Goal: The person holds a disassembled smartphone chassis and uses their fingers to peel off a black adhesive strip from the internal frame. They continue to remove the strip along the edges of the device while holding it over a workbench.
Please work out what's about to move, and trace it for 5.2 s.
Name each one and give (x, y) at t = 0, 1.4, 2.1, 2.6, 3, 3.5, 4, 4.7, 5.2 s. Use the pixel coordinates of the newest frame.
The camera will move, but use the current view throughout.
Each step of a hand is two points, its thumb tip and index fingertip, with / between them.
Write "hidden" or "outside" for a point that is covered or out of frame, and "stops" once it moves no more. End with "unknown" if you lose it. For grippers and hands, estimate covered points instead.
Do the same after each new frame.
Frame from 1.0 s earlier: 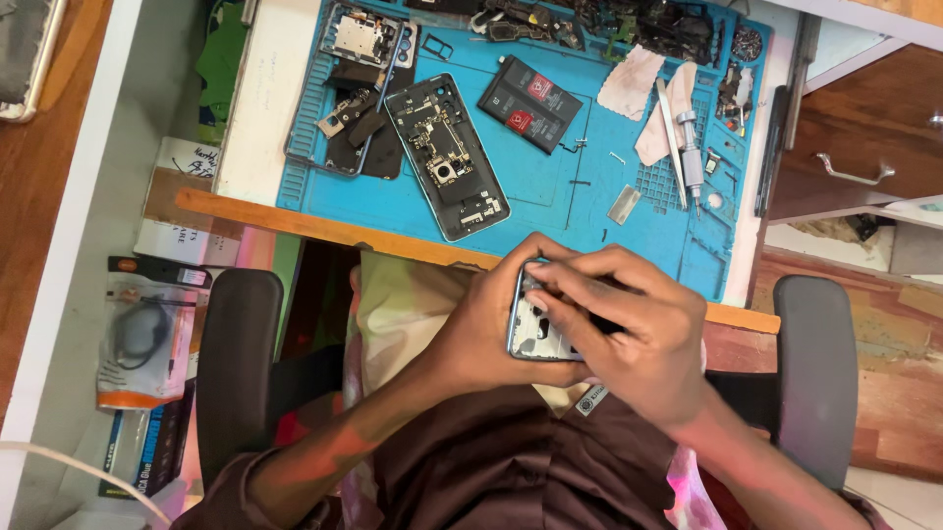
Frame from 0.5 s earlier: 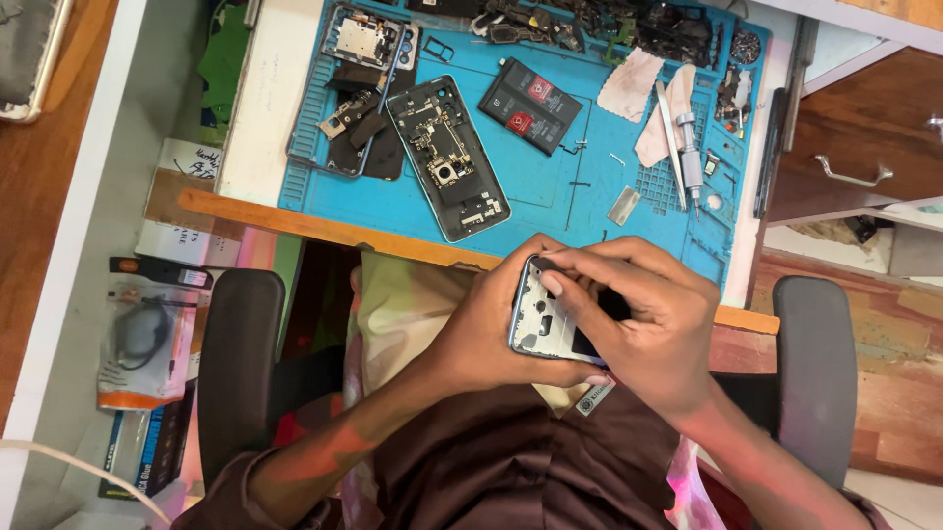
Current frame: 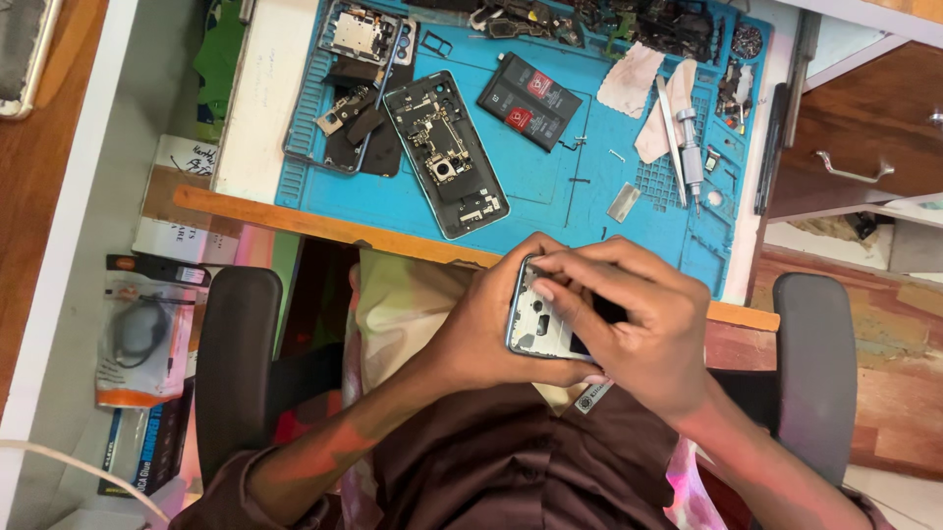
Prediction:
smartphone chassis with silver frame and black panel: (554, 318) (559, 317) (557, 308) (543, 305) (571, 342) (556, 356) stops
left hand: (589, 379)/(570, 281) (593, 380)/(575, 274) (579, 373)/(580, 269) (567, 374)/(563, 268) (572, 389)/(570, 260) (513, 247)/(595, 232) (506, 246)/(601, 237) (497, 246)/(603, 354) (499, 244)/(604, 353)
right hand: (543, 288)/(545, 256) (550, 281)/(560, 249) (538, 324)/(529, 300) (527, 341)/(507, 323) (538, 331)/(523, 312) (589, 260)/(593, 227) (574, 264)/(580, 236) stops

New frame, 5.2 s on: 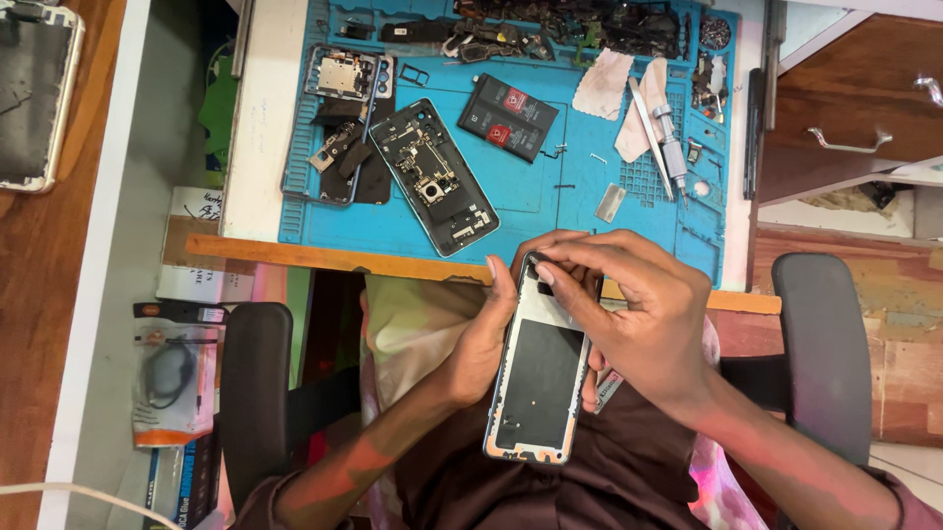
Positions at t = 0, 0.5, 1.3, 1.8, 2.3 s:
smartphone chassis with silver frame and black panel: (539, 359) (531, 366) (528, 356) (518, 357) (513, 340)
left hand: (481, 258)/(594, 355) (483, 251)/(577, 241) (490, 247)/(554, 259) (488, 245)/(535, 263) (482, 239)/(531, 256)
right hand: (550, 273)/(551, 247) (536, 305)/(533, 274) (517, 325)/(514, 301) (506, 351)/(500, 330) (490, 395)/(479, 379)

